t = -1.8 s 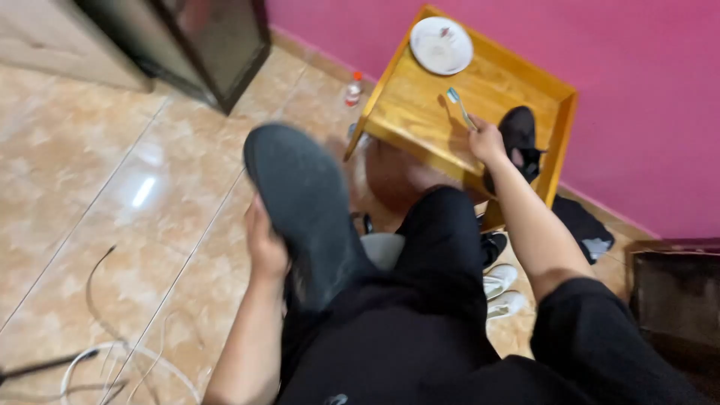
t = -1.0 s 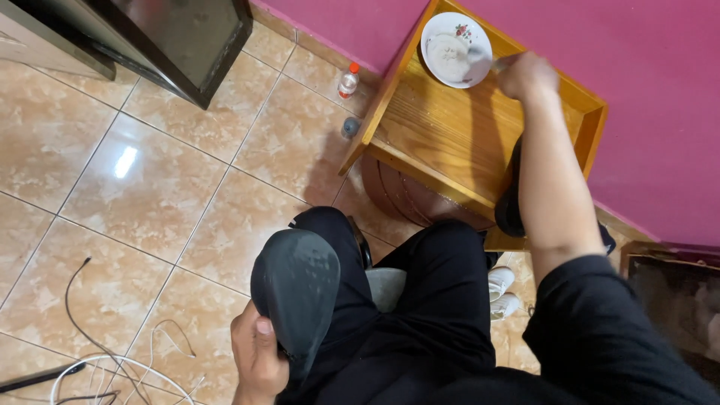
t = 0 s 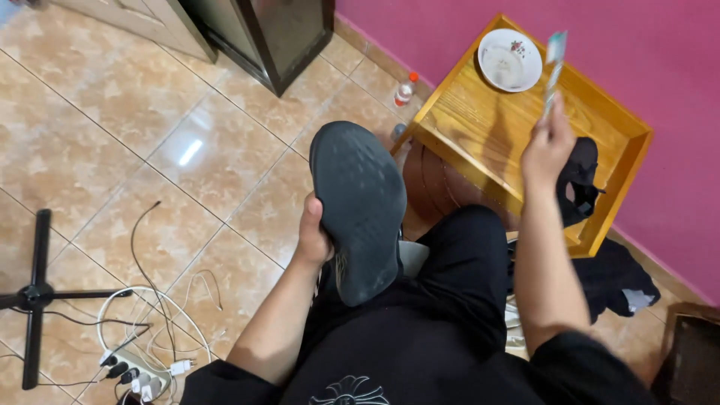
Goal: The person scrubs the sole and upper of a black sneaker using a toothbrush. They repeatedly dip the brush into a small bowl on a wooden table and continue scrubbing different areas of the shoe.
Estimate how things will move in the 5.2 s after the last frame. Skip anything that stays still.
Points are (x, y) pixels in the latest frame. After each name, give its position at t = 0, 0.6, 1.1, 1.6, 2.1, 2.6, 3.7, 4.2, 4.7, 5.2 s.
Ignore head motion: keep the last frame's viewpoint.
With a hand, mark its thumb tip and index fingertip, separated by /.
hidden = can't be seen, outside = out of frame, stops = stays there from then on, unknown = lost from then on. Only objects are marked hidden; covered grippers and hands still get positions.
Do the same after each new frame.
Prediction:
black sneaker: (360, 211) (371, 220) (360, 213) (372, 225) (377, 221) (370, 225) (379, 232) (377, 227) (382, 239) (376, 234)
teal toothbrush: (552, 81) (399, 182) (394, 235) (393, 236) (404, 206) (408, 202) (425, 209) (428, 208) (427, 212) (430, 214)
left hand: (318, 197)/(345, 185) (343, 205)/(359, 197) (321, 197)/(345, 192) (349, 215)/(365, 211) (364, 221)/(370, 207) (335, 214)/(366, 195) (343, 211)/(384, 196) (339, 203)/(372, 197) (365, 225)/(381, 214) (352, 233)/(364, 231)
right hand: (542, 121)/(555, 96) (427, 228)/(413, 200) (416, 276)/(404, 247) (412, 284)/(404, 256) (428, 259)/(419, 234) (430, 253)/(420, 228) (442, 257)/(436, 237) (445, 255)/(440, 236) (433, 262)/(431, 241) (435, 268)/(438, 242)

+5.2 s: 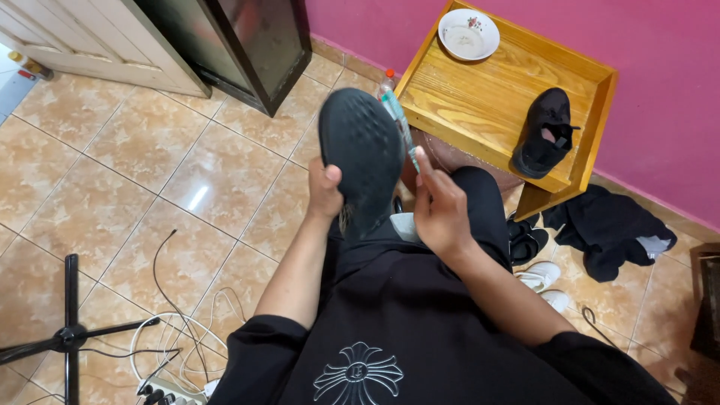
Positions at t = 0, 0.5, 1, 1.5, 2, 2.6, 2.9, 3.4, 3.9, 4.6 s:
black sneaker: (362, 161) (358, 161) (361, 164) (353, 161) (363, 166) (342, 161) (339, 169) (341, 177) (339, 185) (330, 176)
teal toothbrush: (405, 133) (369, 152) (382, 133) (382, 152) (389, 144) (387, 147) (387, 167) (398, 144) (388, 143) (380, 158)
left hand: (340, 158)/(353, 165) (342, 162)/(349, 172) (345, 158)/(356, 166) (326, 153)/(343, 155) (350, 165)/(357, 171) (289, 149)/(324, 128) (278, 146)/(318, 125) (273, 138)/(317, 118) (276, 143)/(314, 122) (269, 139)/(313, 119)
right hand: (420, 184)/(416, 153) (396, 204)/(382, 173) (408, 178)/(398, 152) (407, 197)/(395, 171) (413, 193)/(402, 163) (424, 189)/(406, 167) (421, 197)/(404, 179) (436, 172)/(416, 159) (431, 178)/(411, 164) (420, 193)/(400, 178)

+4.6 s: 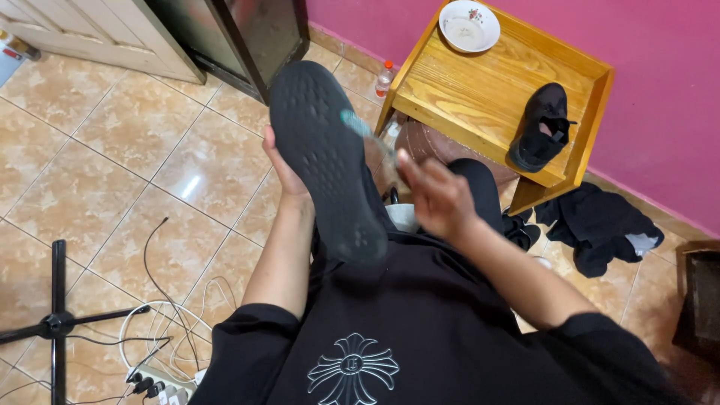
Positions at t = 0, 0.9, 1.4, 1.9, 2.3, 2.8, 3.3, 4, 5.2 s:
black sneaker: (328, 161) (354, 149) (359, 151) (365, 163) (349, 162) (344, 163) (329, 150) (314, 148) (313, 147)
teal toothbrush: (380, 144) (402, 134) (403, 127) (391, 118) (377, 162) (386, 209) (387, 225) (499, 69) (507, 5)
left hand: (268, 121)/(313, 102) (308, 147)/(338, 132) (329, 146)/(336, 143) (325, 105)/(359, 116) (299, 96)/(341, 106) (289, 97)/(329, 104) (262, 111)/(300, 97) (244, 98)/(276, 104) (246, 123)/(272, 110)
right hand: (419, 181)/(400, 164) (424, 183)/(414, 151) (415, 179)/(408, 146) (422, 156)/(404, 134) (404, 166)/(411, 177) (425, 218)/(425, 222) (437, 223)/(405, 222) (510, 82)/(503, 73) (513, 32)/(507, 11)

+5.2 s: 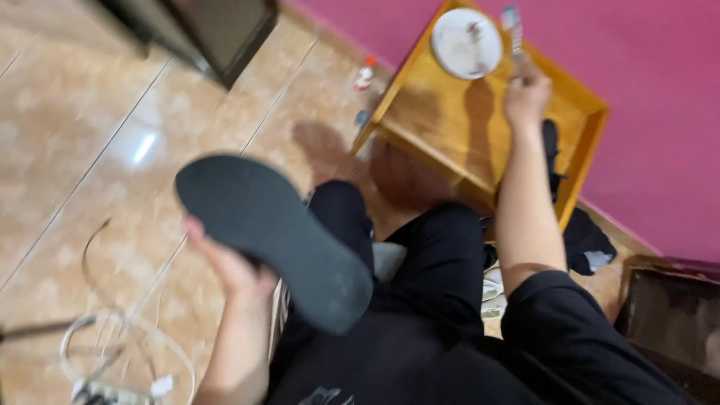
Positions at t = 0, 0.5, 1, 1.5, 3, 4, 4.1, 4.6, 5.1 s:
black sneaker: (276, 239) (260, 236) (288, 202) (251, 224) (244, 226) (263, 206) (276, 217) (299, 237) (307, 223)
teal toothbrush: (516, 45) (349, 210) (388, 231) (375, 267) (358, 273) (380, 269) (380, 270) (382, 305) (386, 259)
left hand: (186, 225)/(224, 184) (172, 251)/(211, 191) (305, 233)/(276, 203) (265, 245)/(256, 212) (261, 244)/(249, 219) (279, 222)/(269, 207) (288, 225)/(290, 212) (296, 238)/(309, 233) (294, 239)/(314, 218)
right hand: (518, 78)/(515, 51) (372, 253)/(354, 248) (386, 279)/(380, 258) (400, 297)/(395, 281) (386, 298)/(378, 286) (407, 295)/(398, 281) (405, 295)/(396, 282) (416, 315)/(400, 310) (419, 283)/(410, 272)

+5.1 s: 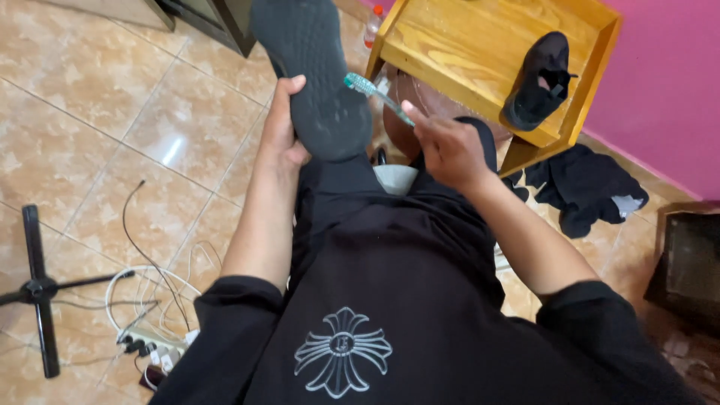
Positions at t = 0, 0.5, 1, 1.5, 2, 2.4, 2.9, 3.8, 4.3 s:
black sneaker: (313, 70) (284, 56) (252, 51) (284, 67) (289, 61) (289, 64) (263, 52) (236, 56) (260, 59)
teal toothbrush: (387, 101) (380, 117) (362, 134) (364, 120) (369, 105) (380, 108) (358, 137) (367, 152) (375, 138)
left hand: (301, 79)/(319, 73) (281, 74)/(302, 63) (270, 77)/(256, 58) (297, 84)/(281, 64) (305, 86)/(284, 61) (306, 91)/(289, 68) (286, 72)/(276, 63) (255, 84)/(262, 60) (279, 76)/(265, 61)
right hand: (421, 131)/(409, 107) (414, 152)/(401, 124) (400, 174)/(384, 143) (395, 165)/(381, 129) (398, 152)/(389, 121) (406, 151)/(396, 121) (393, 173)/(373, 147) (408, 179)/(387, 159) (404, 167)/(387, 144)

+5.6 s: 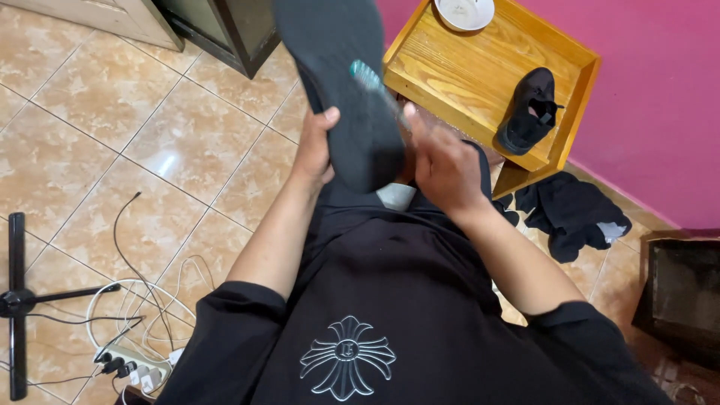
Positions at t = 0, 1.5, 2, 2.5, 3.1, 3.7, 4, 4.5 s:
black sneaker: (347, 84) (288, 66) (271, 63) (289, 66) (316, 61) (344, 58) (355, 64) (370, 74)
teal toothbrush: (387, 98) (382, 132) (349, 130) (370, 98) (363, 91) (380, 88) (400, 63) (439, 40)
left hand: (338, 103)/(339, 80) (301, 96)/(285, 67) (291, 90)/(273, 73) (310, 96)/(287, 73) (344, 110)/(321, 75) (361, 122)/(341, 82) (364, 127)/(347, 91) (369, 130)/(359, 93)
right hand: (417, 138)/(402, 112) (409, 168)/(403, 143) (384, 165)/(365, 142) (394, 141)/(384, 112) (395, 131)/(380, 124) (407, 119)/(395, 96) (421, 95)/(413, 76) (457, 89)/(453, 56)

